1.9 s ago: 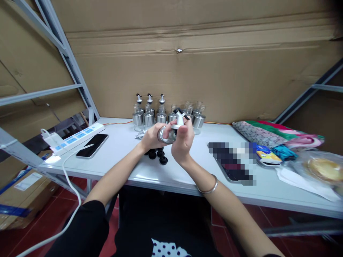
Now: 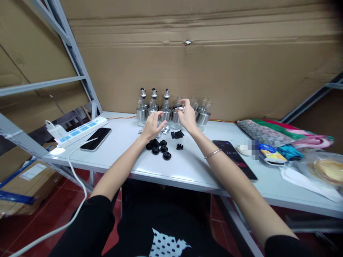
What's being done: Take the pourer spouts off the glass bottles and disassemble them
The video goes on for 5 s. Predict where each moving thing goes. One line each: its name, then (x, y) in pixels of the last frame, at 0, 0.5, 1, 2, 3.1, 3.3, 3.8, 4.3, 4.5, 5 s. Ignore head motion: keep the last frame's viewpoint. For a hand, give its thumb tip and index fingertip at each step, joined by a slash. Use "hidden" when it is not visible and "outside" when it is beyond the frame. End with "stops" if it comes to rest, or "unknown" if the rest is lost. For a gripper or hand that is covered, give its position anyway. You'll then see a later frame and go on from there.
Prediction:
silver pourer spout: (181, 109) (176, 117) (172, 125) hidden (171, 126) (172, 124) (175, 127) stops
black spout flip lever: hidden hidden (169, 123) hidden (176, 116) (175, 116) (179, 123) hidden hidden hidden
left hand: (166, 122)/(164, 114) (192, 139)/(194, 131) unknown
right hand: (177, 110)/(178, 103) (171, 119)/(171, 119) (169, 126)/(168, 124) (172, 124)/(173, 128) (174, 119)/(175, 111) (173, 119)/(172, 110) (170, 125)/(175, 124) (172, 123)/(178, 131) (173, 123)/(176, 133) (171, 123)/(172, 134)

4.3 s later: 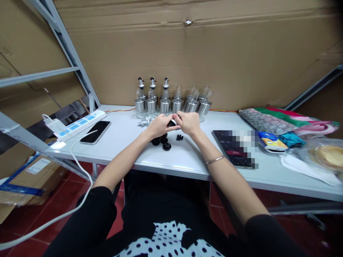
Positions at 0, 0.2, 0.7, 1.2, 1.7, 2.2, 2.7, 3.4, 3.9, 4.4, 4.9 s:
silver pourer spout: (175, 121) (175, 120) (172, 119) (170, 120) (168, 118) (167, 119) (172, 119) (167, 120) (163, 117) stops
black spout flip lever: hidden hidden hidden hidden hidden hidden (179, 114) (175, 118) (180, 124) stops
round black spout collar: (171, 124) (171, 122) (170, 119) (167, 119) (166, 118) (165, 119) hidden hidden hidden hidden hidden
left hand: (180, 127)/(173, 123) (180, 127)/(173, 121) (178, 121)/(172, 121) (172, 121)/(169, 122) (171, 120)/(166, 122) (170, 120)/(165, 122) (174, 123)/(173, 118) (170, 120)/(166, 124) (167, 118)/(162, 121) (171, 120)/(167, 118) (168, 118)/(165, 118)
right hand: (171, 114)/(177, 121) (172, 114)/(176, 124) (171, 113)/(172, 125) (168, 112)/(172, 128) (168, 107)/(171, 128) (167, 108)/(170, 128) (169, 113)/(173, 115) (179, 106)/(170, 116) (180, 122)/(179, 124) (167, 115)/(168, 116) (97, 213)/(105, 206)

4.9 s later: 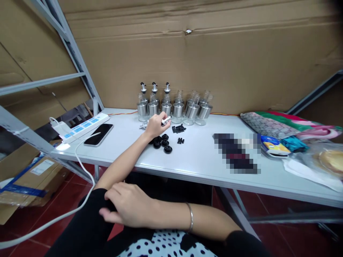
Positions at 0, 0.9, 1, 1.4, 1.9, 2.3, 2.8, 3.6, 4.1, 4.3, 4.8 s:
left hand: (169, 121)/(166, 121) (170, 121)/(166, 122) (170, 121)/(166, 121) (173, 121)/(165, 121) (174, 120)/(168, 124) (173, 120)/(171, 121) stops
right hand: (98, 213)/(106, 207) (148, 140)/(148, 143) (161, 111)/(159, 115) (177, 116)/(174, 114) (174, 117)/(175, 123) (173, 112)/(179, 123) (175, 118)/(183, 124) (181, 129)/(181, 131) (181, 136)/(180, 138) (180, 133)/(181, 138) (175, 138)/(180, 141)

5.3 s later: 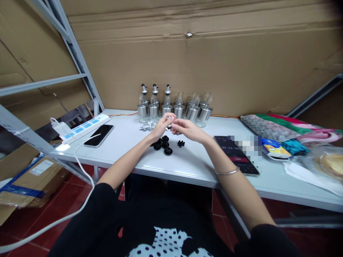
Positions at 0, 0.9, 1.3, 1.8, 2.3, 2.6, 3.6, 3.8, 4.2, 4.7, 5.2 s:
silver pourer spout: (170, 121) (167, 124) (170, 124) (168, 122) (165, 121) (171, 128) (171, 129) (169, 127) (167, 127) (166, 128) (160, 124)
round black spout collar: hidden hidden (177, 125) (175, 123) (178, 121) (177, 126) (176, 129) (174, 128) (172, 128) (172, 129) (167, 124)
left hand: (173, 116)/(173, 121) (174, 129)/(174, 120) (176, 130)/(173, 122) (177, 126)/(172, 123) (174, 128)/(170, 119) (177, 132)/(176, 122) (177, 133)/(172, 128) (174, 132)/(170, 127) (173, 132)/(169, 128) (173, 132)/(170, 128) (165, 120)/(158, 127)
right hand: (171, 126)/(171, 128) (171, 120)/(176, 123) (171, 118)/(177, 124) (171, 118)/(176, 122) (176, 124)/(184, 124) (174, 123)/(178, 124) (171, 119)/(177, 134) (170, 120)/(172, 133) (170, 124)/(170, 135) (171, 129)/(172, 134) (165, 125)/(162, 124)

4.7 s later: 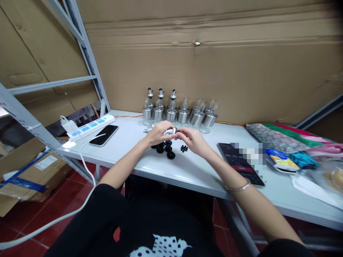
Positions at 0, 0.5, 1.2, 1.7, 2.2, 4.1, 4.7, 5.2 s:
silver pourer spout: (171, 131) (165, 127) (169, 128) (168, 127) (168, 125) (160, 129) stops
round black spout collar: (176, 133) (171, 127) (174, 127) (174, 126) (174, 125) hidden hidden hidden
left hand: (178, 135)/(174, 132) (170, 123)/(163, 130) (173, 132)/(174, 124) (174, 132)/(171, 126) (173, 129)/(171, 122) (161, 133)/(158, 123) stops
right hand: (176, 132)/(176, 138) (169, 128)/(167, 127) (175, 125)/(176, 128) (174, 130)/(174, 127) (175, 129)/(173, 124) (171, 136)/(169, 129) (170, 136)/(169, 129) (170, 132)/(169, 131)

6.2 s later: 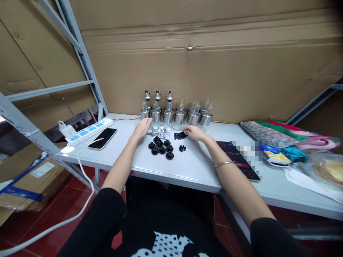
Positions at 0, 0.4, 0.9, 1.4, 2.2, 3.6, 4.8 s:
glass bottle with steel sleeve: (158, 105) (158, 105) (158, 105) (158, 105) (158, 105) (159, 99) (184, 114)
silver pourer spout with black lever: (158, 96) (158, 96) (158, 96) (158, 96) (158, 96) (157, 78) (179, 90)
left hand: (151, 118)/(152, 123) (151, 119)/(153, 124) (152, 119)/(153, 125) (152, 120)/(153, 125) (154, 114)/(155, 112) (162, 69)/(161, 72) (201, 92)/(190, 92)
right hand: (187, 131)/(182, 132) (186, 133)/(188, 136) (187, 133)/(185, 134) (189, 134)/(184, 136) (187, 133)/(182, 134) (198, 114)/(192, 114) (177, 123)/(184, 109)

